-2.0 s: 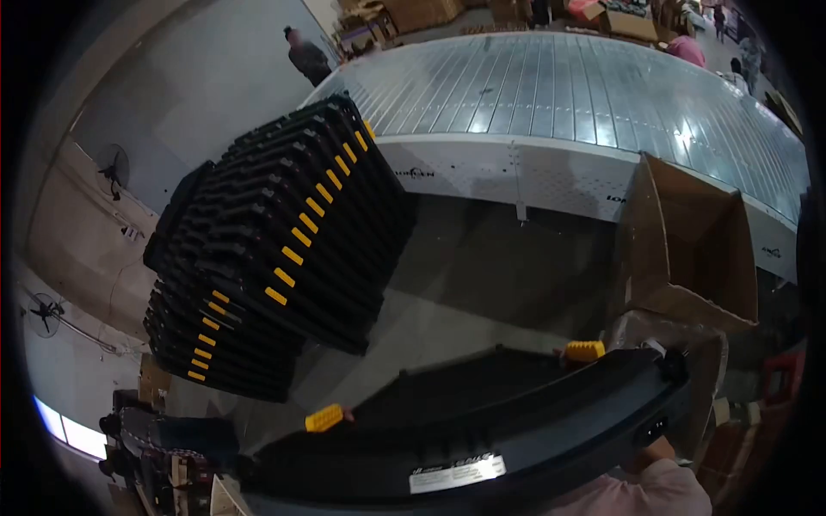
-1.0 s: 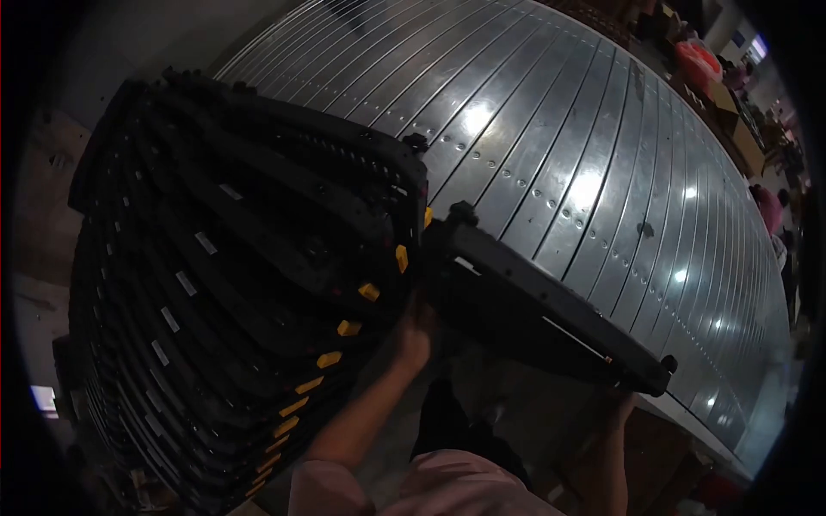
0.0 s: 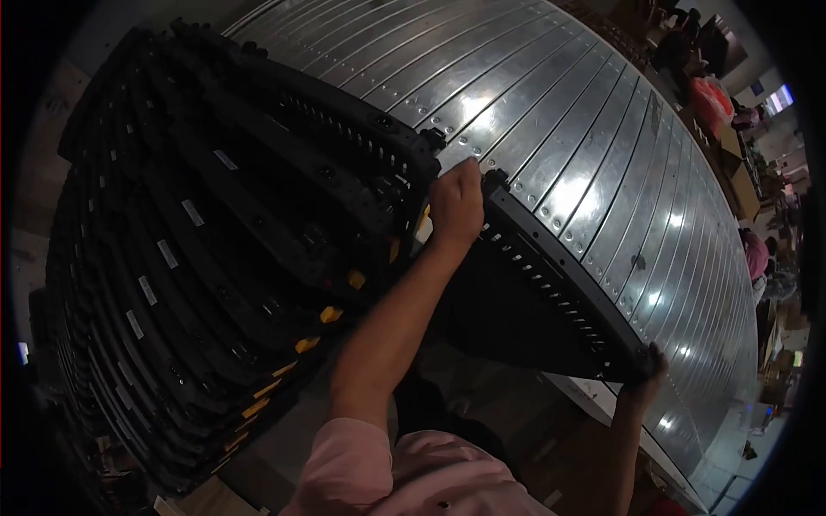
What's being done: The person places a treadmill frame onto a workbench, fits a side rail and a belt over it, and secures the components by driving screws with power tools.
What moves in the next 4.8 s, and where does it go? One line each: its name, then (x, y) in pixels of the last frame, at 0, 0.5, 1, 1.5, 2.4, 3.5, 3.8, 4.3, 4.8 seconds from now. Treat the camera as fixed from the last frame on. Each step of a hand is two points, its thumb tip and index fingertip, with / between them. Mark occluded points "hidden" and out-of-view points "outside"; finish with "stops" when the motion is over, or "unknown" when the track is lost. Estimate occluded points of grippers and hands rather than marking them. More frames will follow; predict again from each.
black treadmill base with yellow tabs: (542, 297) (477, 435) hidden hidden hidden hidden hidden hidden hidden
left hand: (473, 160)/(479, 182) (440, 492)/(442, 486) outside outside outside outside unknown
right hand: (664, 357)/(653, 346) (501, 469)/(493, 458) outside outside outside outside unknown

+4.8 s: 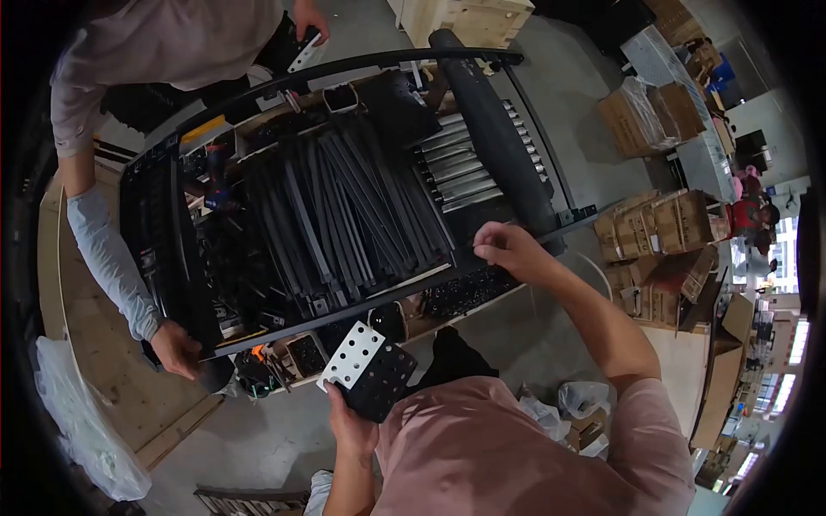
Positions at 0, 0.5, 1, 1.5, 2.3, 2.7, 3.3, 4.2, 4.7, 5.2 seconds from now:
perforated metal plate: (368, 370) (454, 346) (419, 332) (456, 335) (459, 302) (446, 302) (433, 303) stops
long black metal bar: hidden hidden hidden hidden hidden hidden hidden (339, 253) (476, 385) (379, 265)
left hand: (325, 384)/(349, 363) (404, 375)/(417, 349) (384, 363)/(410, 341) (443, 369)/(453, 342) (444, 321)/(445, 312) (428, 314)/(426, 313) (446, 368)/(448, 370) (346, 350)/(344, 347) (347, 342)/(343, 341) (340, 355)/(338, 351)
right hand: (480, 247)/(480, 244) (473, 252)/(473, 248) (416, 372)/(406, 358) (449, 364)/(450, 354) (580, 213)/(578, 213) (577, 213)/(576, 211) (399, 291)/(398, 288) (402, 319)/(404, 329) (539, 387)/(536, 377) (402, 284)/(403, 294)

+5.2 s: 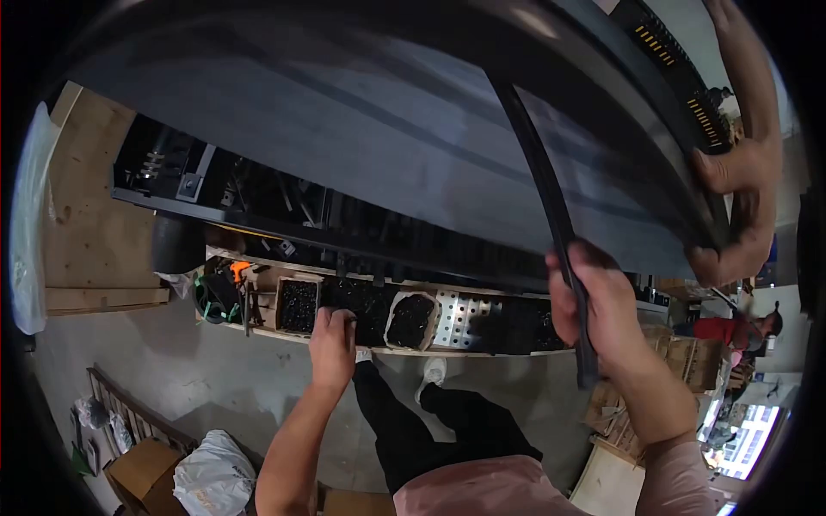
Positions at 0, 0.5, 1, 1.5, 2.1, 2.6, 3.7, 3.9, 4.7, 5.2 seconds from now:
long black metal bar: (552, 213) (484, 208) hidden hidden hidden hidden hidden hidden hidden hidden
orange pneumatic screwdriver: hidden hidden hidden hidden (602, 317) (690, 391) (672, 271) (656, 264) (650, 225) (514, 44)
left hand: (349, 325)/(349, 319) (298, 156)/(300, 140) (225, 175)/(229, 153) (454, 411)/(453, 409) (559, 374)/(554, 374) (656, 377)/(649, 382) (401, 232)/(425, 222) (403, 221)/(426, 212) (433, 210)/(464, 205) (342, 206)/(357, 220)
right hand: (580, 248)/(551, 269) (491, 133)/(481, 141) (378, 157)/(390, 133) (559, 399)/(557, 391) (600, 327)/(604, 310) (692, 399)/(688, 373) (731, 264)/(702, 226) (712, 249)/(680, 220) (697, 238)/(667, 188) (432, 76)/(410, 7)

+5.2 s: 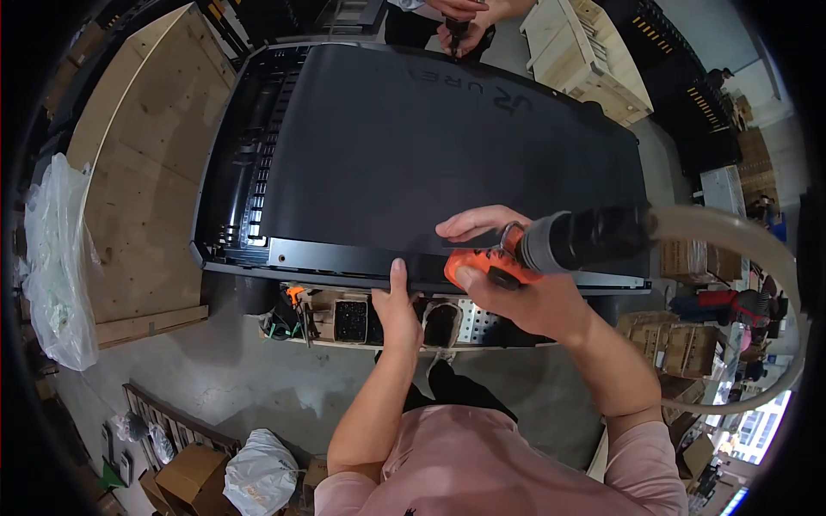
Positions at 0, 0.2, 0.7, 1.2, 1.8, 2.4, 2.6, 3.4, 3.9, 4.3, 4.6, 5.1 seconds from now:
orange pneumatic screwdriver: (497, 262) (486, 264) (506, 273) (522, 283) (522, 283) (522, 283) (522, 283) (522, 283) (522, 283) (522, 283) (527, 286) (518, 272)
small silver wrench: hidden hidden hidden hidden (331, 380) (378, 381) (424, 385) (471, 411) (475, 410) (494, 400) (430, 352) (424, 315)
left hand: (401, 270)/(407, 271) (401, 262)/(399, 255) (387, 294)/(391, 293) (318, 311)/(319, 302) (324, 352)/(333, 349) (377, 345)/(385, 335) (421, 347)/(422, 337) (502, 373)/(498, 362) (493, 361)/(490, 355) (486, 349)/(482, 345) (429, 308)/(434, 300) (437, 278)/(443, 270)
right hand: (466, 277)/(456, 234) (457, 285)/(448, 249) (484, 279)/(486, 230) (383, 345)/(384, 337) (345, 323)/(344, 318) (400, 333)/(392, 327) (449, 341)/(443, 331) (522, 372)/(517, 361) (515, 368)/(504, 360) (503, 361)/(494, 343) (523, 337)/(520, 253) (495, 304)/(496, 253)

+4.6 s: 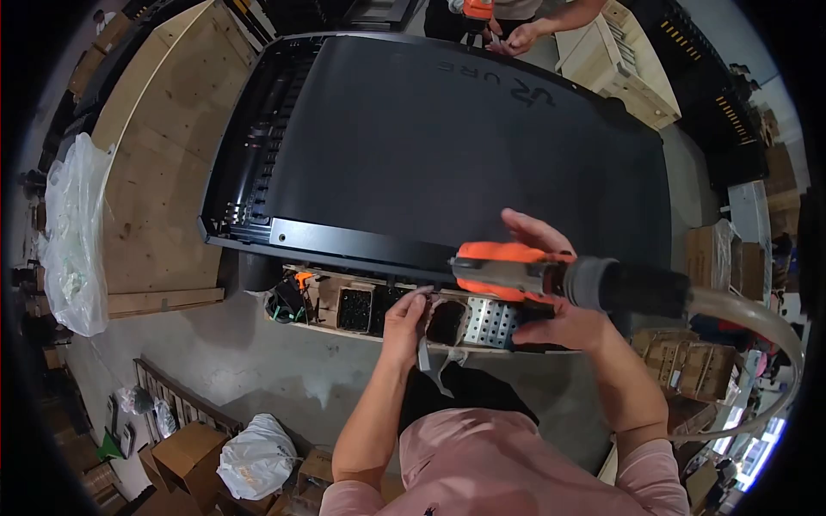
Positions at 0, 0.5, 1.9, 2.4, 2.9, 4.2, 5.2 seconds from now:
orange pneumatic screwdriver: (516, 273) (498, 251) (484, 254) (475, 234) (522, 287) (595, 367) (478, 299)
small silver wrench: (423, 346) (423, 307) (423, 306) (418, 309) hidden hidden hidden
left hand: (425, 298)/(433, 291) (439, 269)/(447, 262) (432, 267)/(432, 258) (421, 270)/(423, 260) (326, 292)/(323, 286) (444, 327)/(441, 325) (313, 311)/(320, 298)
right hand: (507, 331)/(510, 236) (469, 286)/(476, 230) (452, 283)/(469, 243) (455, 296)/(452, 232) (547, 355)/(567, 280) (590, 370)/(594, 353) (549, 286)/(521, 253)

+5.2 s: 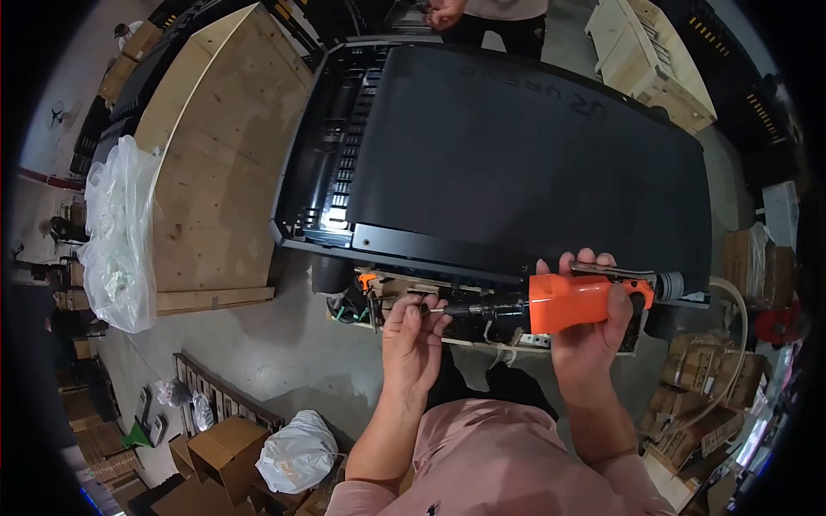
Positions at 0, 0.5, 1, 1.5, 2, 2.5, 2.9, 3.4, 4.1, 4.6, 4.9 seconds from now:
orange pneumatic screwdriver: (572, 301) (487, 276) (411, 232) (291, 233) (302, 229) (281, 214) (556, 299) (678, 386) (720, 363) (730, 340) (739, 343)
left hand: (410, 312)/(416, 300) (361, 285)/(368, 276) (364, 242)/(383, 228) (419, 261)/(401, 252) (412, 253)/(407, 248) (426, 255)/(420, 255) (505, 340)/(506, 336) (507, 331)/(503, 329) (628, 338)/(625, 335) (698, 318)/(698, 314) (703, 314)/(702, 314)
right hand: (629, 289)/(606, 262) (540, 259)/(522, 233) (432, 236)/(435, 199) (284, 257)/(287, 222) (292, 252)/(300, 223) (275, 232)/(285, 207) (564, 326)/(568, 282) (669, 389)/(668, 376) (728, 362)/(723, 351) (744, 338)/(739, 328) (751, 348)/(746, 336)

